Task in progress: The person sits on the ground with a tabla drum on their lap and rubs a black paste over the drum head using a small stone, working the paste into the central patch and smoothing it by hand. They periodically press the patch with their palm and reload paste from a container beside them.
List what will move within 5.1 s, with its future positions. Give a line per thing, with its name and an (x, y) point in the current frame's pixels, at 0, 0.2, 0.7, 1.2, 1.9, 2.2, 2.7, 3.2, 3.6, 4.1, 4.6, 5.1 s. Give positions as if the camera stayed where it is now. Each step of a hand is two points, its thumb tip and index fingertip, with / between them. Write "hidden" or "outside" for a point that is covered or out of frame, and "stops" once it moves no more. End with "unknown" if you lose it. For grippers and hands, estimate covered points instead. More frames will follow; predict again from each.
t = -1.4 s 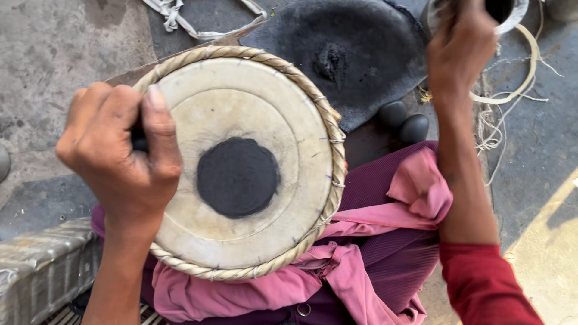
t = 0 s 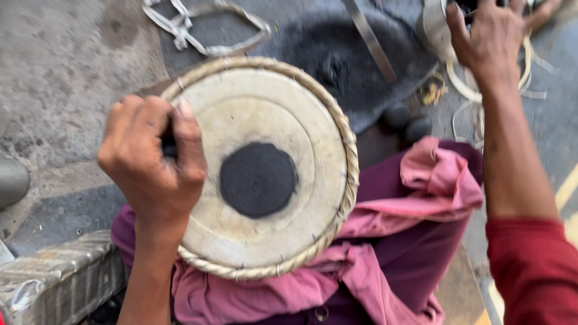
left hand: (179, 111)/(174, 133) (180, 109)/(173, 134) (180, 107)/(175, 134) (179, 113)/(174, 143) (178, 116)/(174, 142) (176, 112)/(173, 138) (170, 106)/(168, 134) (171, 100)/(170, 126) (172, 108)/(170, 132) (176, 106)/(172, 134) stops

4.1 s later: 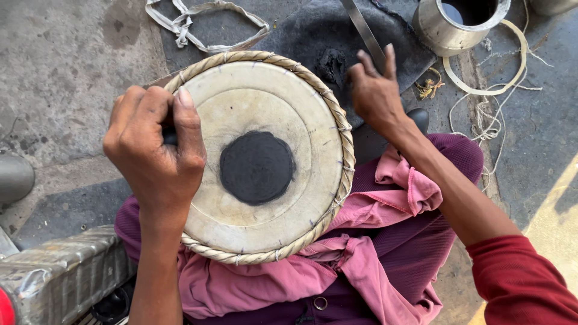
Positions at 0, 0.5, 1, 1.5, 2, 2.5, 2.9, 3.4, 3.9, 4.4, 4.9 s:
small black polishing stone: (169, 136) (169, 139) (167, 136) (165, 138) (168, 131) (167, 135) (168, 137) (169, 142) stops
left hand: (180, 99)/(176, 126) (179, 98)/(175, 126) (179, 97)/(174, 125) (178, 98)/(174, 126) (177, 92)/(174, 121) (177, 93)/(173, 123) (177, 98)/(174, 126) (182, 104)/(178, 130) (186, 107)/(181, 131) stops
right hand: (352, 80)/(347, 72) (341, 87)/(339, 78) (349, 72)/(341, 57) (339, 87)/(337, 77) (352, 90)/(344, 78) (346, 92)/(338, 72) (352, 80)/(349, 66) (344, 88)/(342, 80) (349, 79)/(350, 66) (328, 107)/(326, 84) (340, 116)/(336, 88)

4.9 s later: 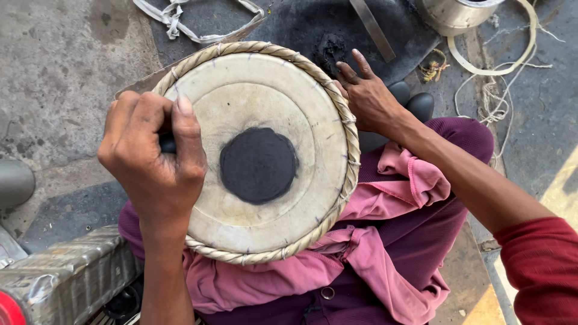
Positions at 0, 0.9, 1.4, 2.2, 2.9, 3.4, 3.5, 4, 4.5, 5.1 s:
small black polishing stone: (167, 144) (164, 143) (169, 147) (171, 141) hidden hidden hidden hidden (357, 246) (288, 292)
small lump of black paste: hidden hidden hidden (361, 48) (363, 47) hidden hidden hidden (412, 20) (267, 140)
left hand: (181, 103)/(175, 129) (177, 102)/(173, 128) (182, 111)/(176, 136) (186, 101)/(180, 129) (332, 260)/(331, 254) (380, 261)/(388, 246) (381, 260)/(389, 242) (452, 243)/(471, 215) (371, 274)/(372, 265) (83, 141)/(46, 89)
right hand: (341, 102)/(336, 74) (344, 97)/(340, 77) (347, 68)/(340, 57) (366, 51)/(371, 38) (373, 50)/(378, 33) (373, 55)/(382, 33) (373, 56)/(382, 32) (373, 47)/(381, 27) (421, 42)/(421, 26) (302, 166)/(271, 151)

